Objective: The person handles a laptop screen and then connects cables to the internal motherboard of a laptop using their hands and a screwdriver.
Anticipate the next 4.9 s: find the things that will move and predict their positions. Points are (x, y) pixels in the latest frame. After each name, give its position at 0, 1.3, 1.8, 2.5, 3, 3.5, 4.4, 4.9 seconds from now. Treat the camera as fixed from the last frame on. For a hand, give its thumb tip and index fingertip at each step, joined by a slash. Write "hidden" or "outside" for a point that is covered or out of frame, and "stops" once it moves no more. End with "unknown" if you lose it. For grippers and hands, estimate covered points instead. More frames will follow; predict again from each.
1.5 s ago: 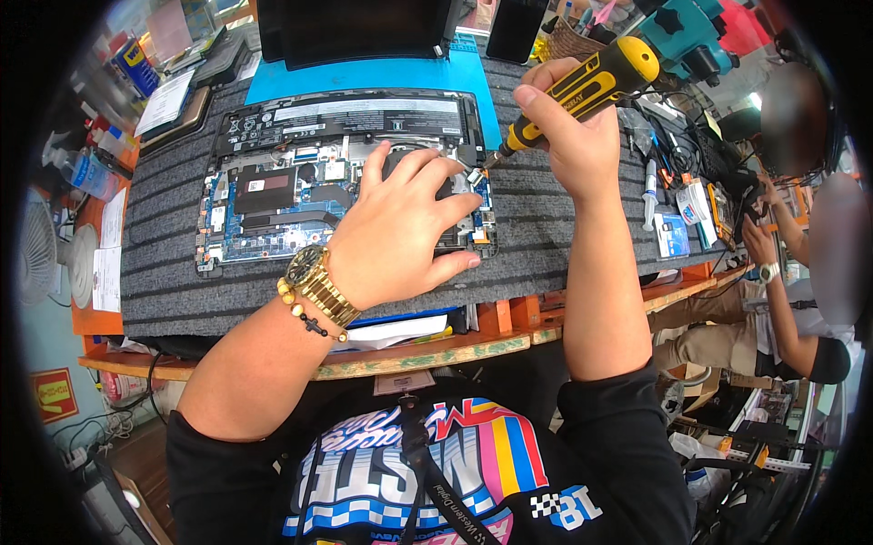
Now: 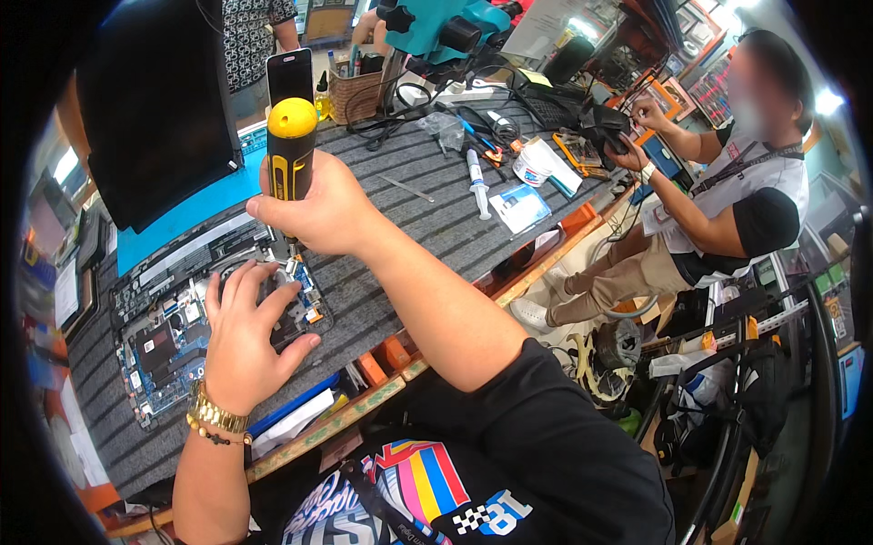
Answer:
yellow and black electric screwdriver: (291, 166) (279, 176) (276, 180) stops

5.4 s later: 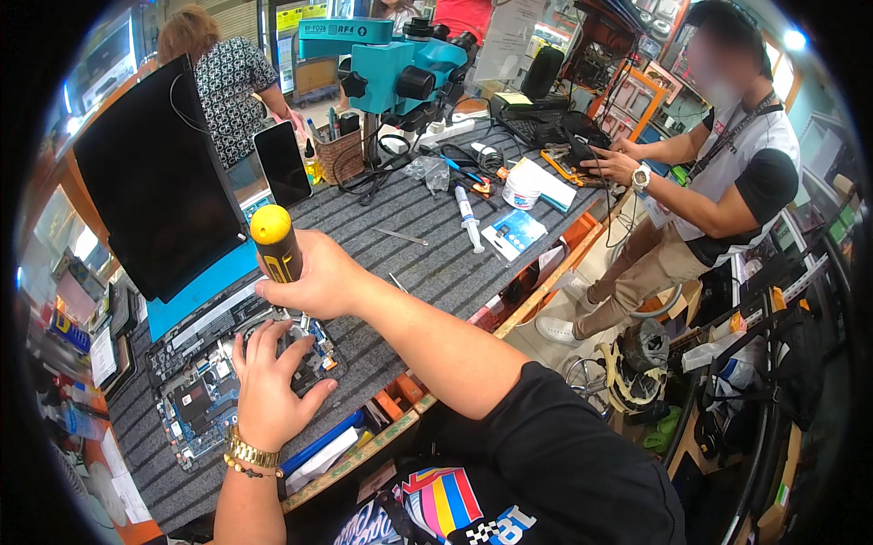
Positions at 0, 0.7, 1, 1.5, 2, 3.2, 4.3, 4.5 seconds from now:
yellow and black electric screwdriver: (278, 253) (279, 255) (279, 254) (284, 256) (288, 248) (337, 214) (329, 225) (322, 240)
right hand: (258, 290)/(268, 270) (259, 292)/(269, 270) (259, 292)/(268, 270) (260, 290)/(271, 274) (263, 288)/(274, 271) (293, 236)/(305, 225) (301, 232)/(306, 232) (296, 263)/(304, 253)

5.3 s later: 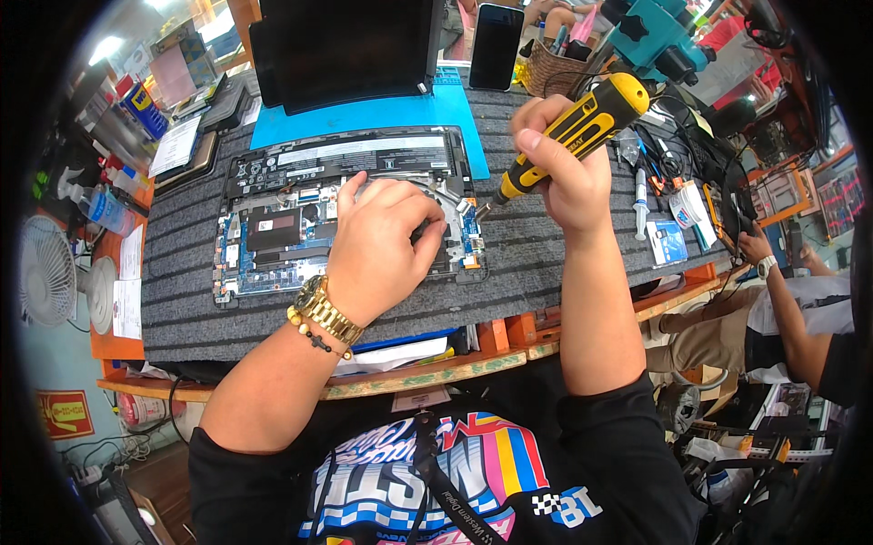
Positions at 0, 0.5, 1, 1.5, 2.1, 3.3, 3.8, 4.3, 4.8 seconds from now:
yellow and black electric screwdriver: (569, 139) (566, 133) (569, 137) (599, 129) (588, 177) stops
left hand: (435, 224)/(431, 224) (434, 225)/(429, 224) (435, 223)/(431, 224) (434, 218)/(427, 221) (422, 215)/(418, 213) (399, 179)/(393, 181) (408, 192)/(400, 192) (413, 198)/(405, 197) (407, 199)/(402, 203)
right hand: (519, 142)/(527, 137) (515, 127)/(526, 128) (515, 134)/(527, 132) (577, 99)/(568, 109) (566, 160)/(584, 161) (476, 210)/(473, 200) (470, 210)/(467, 204) (474, 209)/(472, 203) (448, 198)/(447, 193)

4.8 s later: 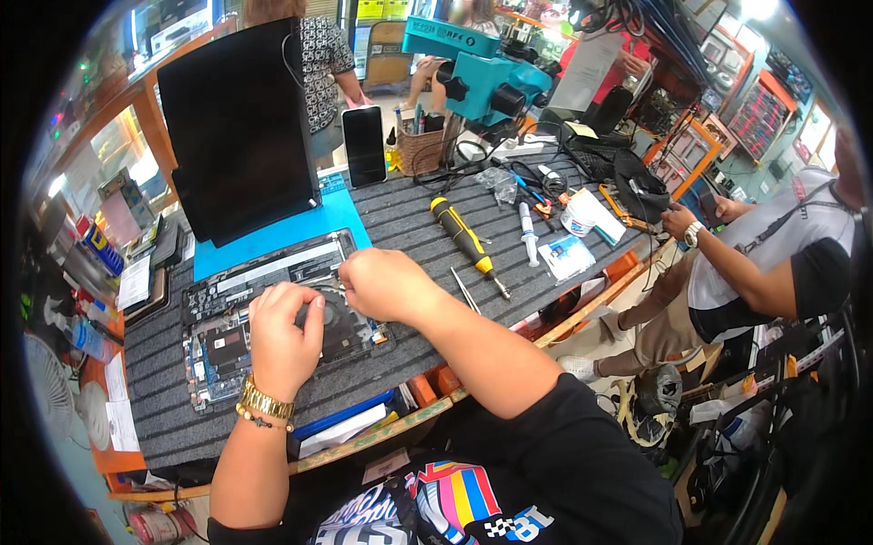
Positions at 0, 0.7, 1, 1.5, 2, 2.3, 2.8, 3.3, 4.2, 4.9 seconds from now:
left hand: (317, 301)/(314, 305) (358, 364)/(352, 369) (358, 363)/(353, 371) (360, 362)/(357, 368) (361, 358)/(357, 362) (359, 336)/(357, 335) (357, 315)/(356, 314) (350, 311)/(349, 307) (347, 309)/(344, 311) (344, 308)/(341, 311)
right hand: (355, 289)/(355, 285) (361, 292)/(365, 283) (360, 290)/(367, 283) (364, 285)/(368, 279) (388, 271)/(387, 269) (385, 282)/(384, 276) (377, 280)/(383, 277) (372, 281)/(383, 276) (371, 299)/(376, 277) (364, 300)/(371, 277)

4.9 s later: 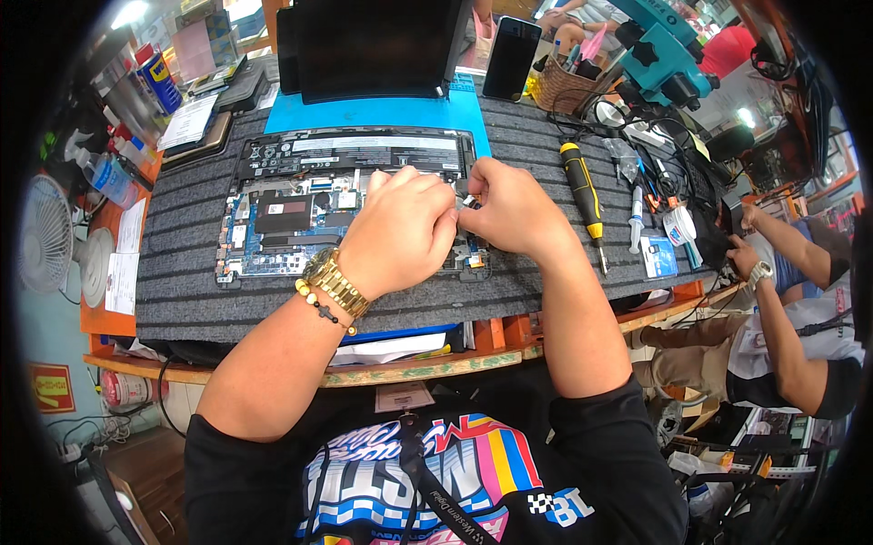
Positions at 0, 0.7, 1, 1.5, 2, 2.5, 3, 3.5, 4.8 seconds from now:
small blue circuit board with ribbon cable: (473, 245) (473, 245) (471, 231) (477, 228) (471, 190) (494, 136) (553, 100) (580, 104) (541, 112)
left hand: (447, 215)/(442, 216) (451, 216)/(442, 221) (458, 240)/(445, 244) (453, 238)/(445, 243) (405, 187)/(407, 201) (350, 139)/(361, 151) (402, 135)/(397, 136) (482, 100)/(471, 97) (472, 108)/(467, 103)
right hand: (464, 214)/(477, 192) (461, 204)/(480, 192) (461, 199)/(479, 193) (469, 189)/(480, 190) (457, 207)/(439, 174) (455, 169)/(456, 155) (511, 108)/(510, 108) (550, 113)/(539, 115) (528, 125)/(527, 122)

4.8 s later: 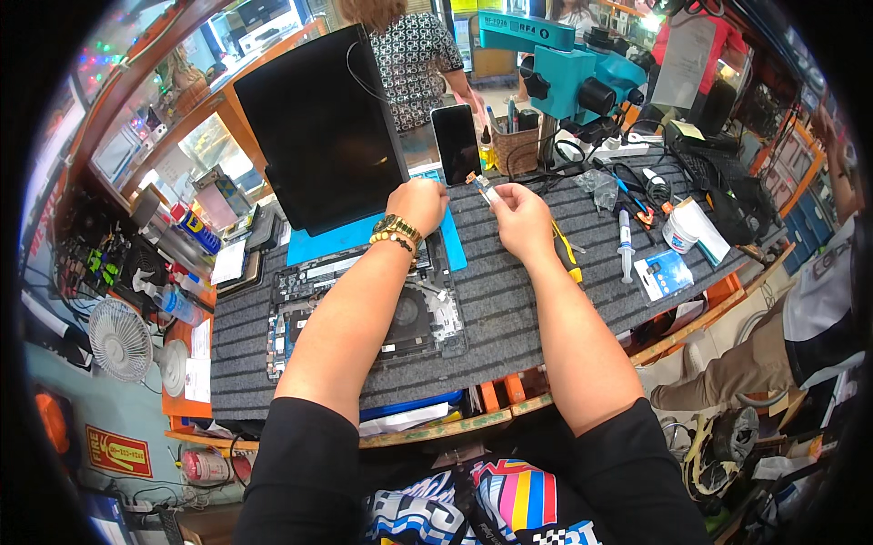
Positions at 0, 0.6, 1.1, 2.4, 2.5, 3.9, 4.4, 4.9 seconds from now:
small blue circuit board with ribbon cable: (484, 188) (459, 186) (465, 195) (466, 197) (465, 197) (451, 198) stops
left hand: (444, 199)/(441, 196) (444, 193)/(434, 189) (439, 202)/(427, 201) (484, 446)/(514, 428) (470, 397)/(494, 377) (412, 316)/(413, 300) (410, 314)/(412, 299) (404, 314)/(405, 297)
right hand: (493, 198)/(494, 194) (496, 192)/(504, 174) (490, 196)/(498, 177) (482, 205)/(490, 182) (482, 205)/(489, 181) (757, 235)/(759, 236) (599, 224)/(595, 216) (440, 223)/(440, 213)

